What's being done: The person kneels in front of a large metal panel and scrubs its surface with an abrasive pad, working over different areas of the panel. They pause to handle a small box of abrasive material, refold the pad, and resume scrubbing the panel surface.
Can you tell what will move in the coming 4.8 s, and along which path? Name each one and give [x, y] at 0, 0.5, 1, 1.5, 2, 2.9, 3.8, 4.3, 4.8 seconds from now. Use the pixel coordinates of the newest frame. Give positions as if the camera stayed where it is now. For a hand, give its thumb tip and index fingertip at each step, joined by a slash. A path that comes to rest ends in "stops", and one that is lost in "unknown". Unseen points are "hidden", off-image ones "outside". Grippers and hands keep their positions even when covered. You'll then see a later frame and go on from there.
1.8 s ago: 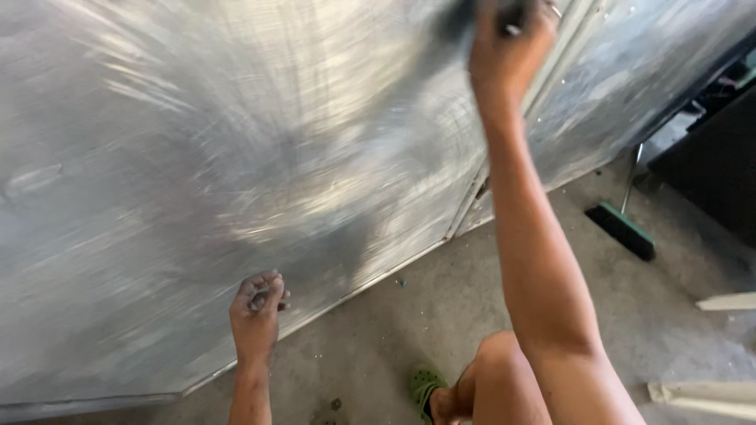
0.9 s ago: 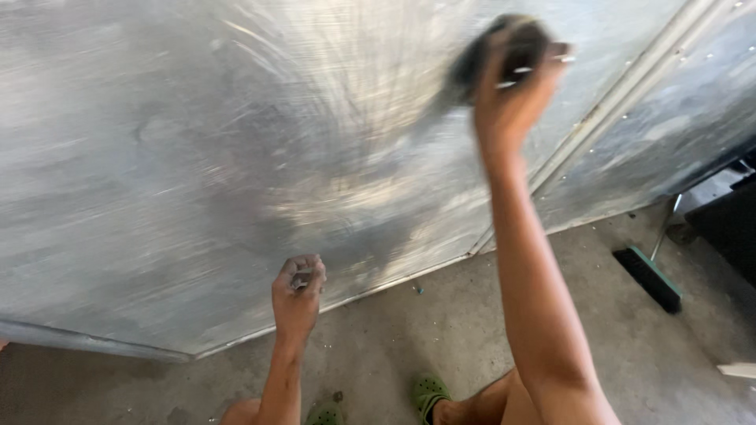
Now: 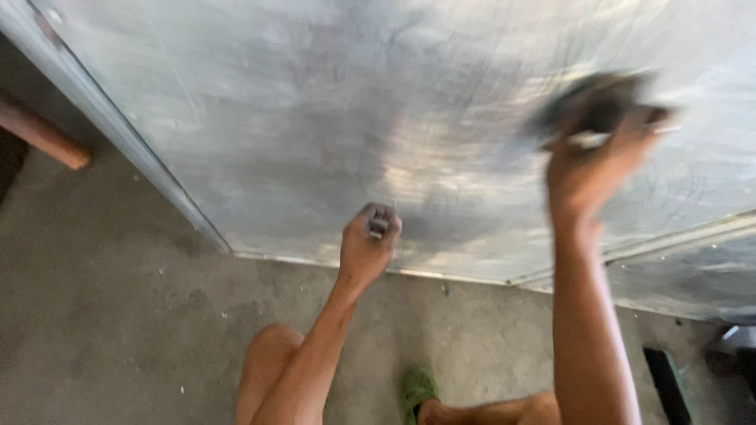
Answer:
folded gray and tan abrasive pad: [601, 104] [530, 171] [531, 168] [664, 41] [506, 85] hidden hidden hidden hidden
left hand: [397, 217]/[393, 217] [399, 240]/[397, 237] [403, 245]/[400, 244] [403, 239]/[402, 240] [370, 241]/[365, 230] [352, 245]/[348, 237] [337, 224]/[288, 183] [335, 222]/[290, 180] [327, 217]/[284, 175]
right hand: [575, 110]/[606, 94] [528, 185]/[558, 154] [516, 185]/[547, 156] [623, 83]/[651, 53] [473, 99]/[479, 87] [388, 88]/[376, 65] [400, 33]/[402, 16] outside outside

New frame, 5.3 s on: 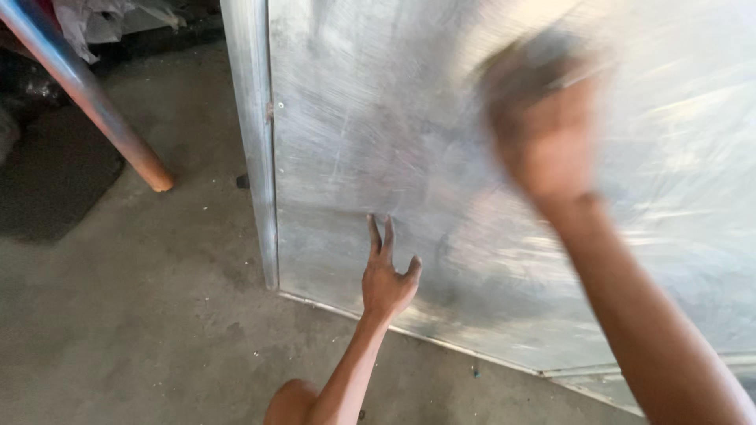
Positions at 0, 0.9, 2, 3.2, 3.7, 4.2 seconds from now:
folded gray and tan abrasive pad: [537, 65] [558, 23] [382, 23] [505, 368] [465, 308] [489, 169]
left hand: [418, 259]/[384, 215] [412, 262]/[380, 219] [396, 258]/[360, 221] [502, 366]/[498, 345] [469, 310]/[461, 299] [497, 186]/[495, 162]
right hand: [513, 116]/[526, 101] [529, 19]/[528, 4] [345, 84]/[329, 49] [522, 345]/[500, 339] [499, 313]/[497, 312] [498, 309]/[499, 307]

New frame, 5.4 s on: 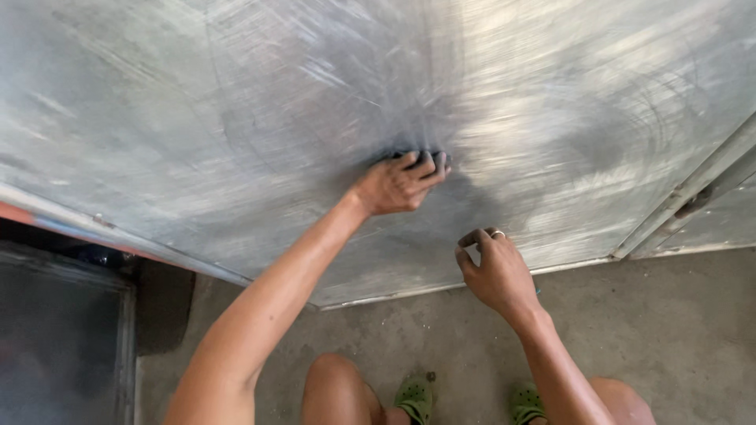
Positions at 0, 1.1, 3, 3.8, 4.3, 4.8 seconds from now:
folded gray and tan abrasive pad: [419, 161] [408, 141] hidden [209, 7] [199, 83] hidden
left hand: [428, 172]/[447, 154] [407, 153]/[433, 143] unknown
right hand: [459, 250]/[466, 242] [436, 262]/[442, 251] [413, 281]/[419, 268] [408, 292]/[410, 276] [419, 288]/[425, 275] [409, 290]/[413, 276]

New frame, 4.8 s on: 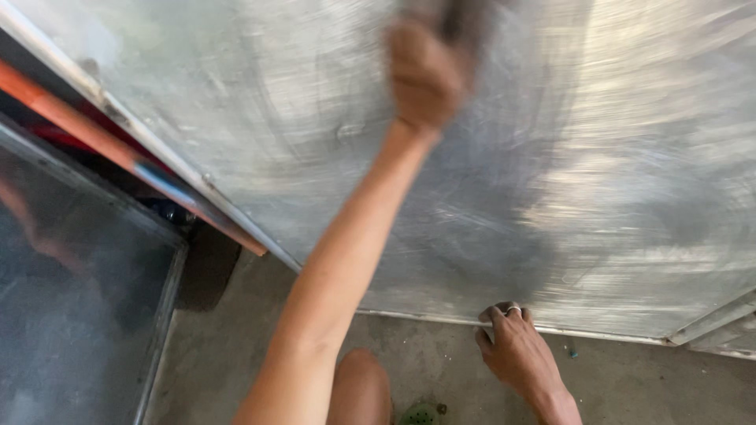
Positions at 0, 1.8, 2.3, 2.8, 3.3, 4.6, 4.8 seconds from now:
folded gray and tan abrasive pad: hidden hidden [565, 18] outside [473, 309] [449, 275] [449, 278]
right hand: [482, 332]/[487, 317] [485, 321]/[492, 309] [483, 326]/[491, 313] [486, 318]/[495, 307] [496, 295]/[516, 285] [438, 293]/[451, 249] [435, 280]/[458, 256]

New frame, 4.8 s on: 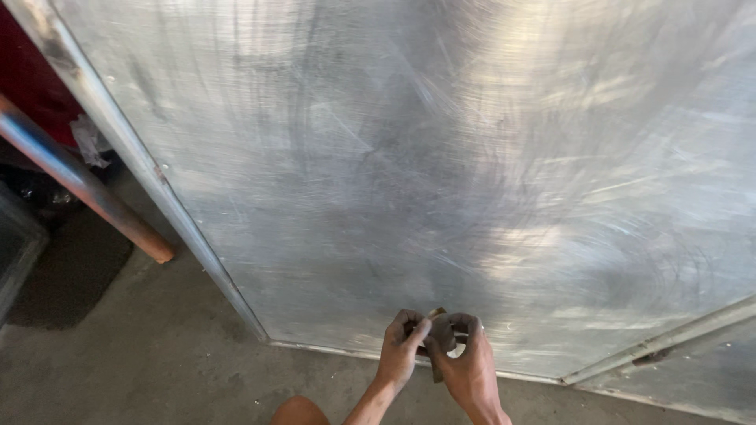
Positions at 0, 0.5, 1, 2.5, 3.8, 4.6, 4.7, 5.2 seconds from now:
folded gray and tan abrasive pad: [439, 338] [451, 326] [449, 323] [454, 331] [448, 326] [445, 338] [443, 338] [436, 332]
left hand: [426, 323]/[425, 326] [439, 332]/[440, 325] [437, 327]/[439, 321] [429, 320]/[435, 322] [439, 332]/[439, 319] [438, 331]/[437, 324] [437, 329]/[437, 323] [430, 327]/[430, 319]
right hand: [430, 340]/[451, 317] [442, 343]/[457, 326] [446, 342]/[460, 325] [470, 329]/[478, 314] [443, 334]/[460, 311] [444, 343]/[454, 323] [443, 342]/[451, 325] [437, 344]/[451, 318]

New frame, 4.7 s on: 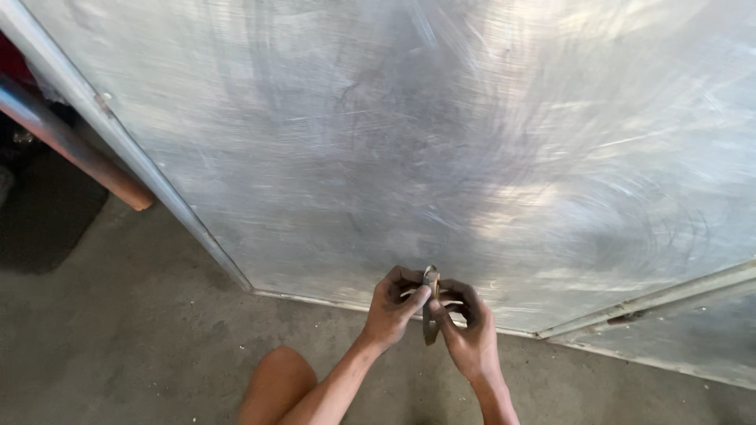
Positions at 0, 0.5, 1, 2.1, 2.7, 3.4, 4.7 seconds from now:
folded gray and tan abrasive pad: [431, 297] [424, 292] [428, 294] [443, 295] [431, 298] [493, 261] [428, 278]
right hand: [431, 302]/[440, 285] [424, 303]/[440, 278] [427, 310]/[443, 283] [439, 309]/[456, 281] [423, 310]/[439, 284] [472, 273]/[498, 263] [434, 288]/[440, 278]

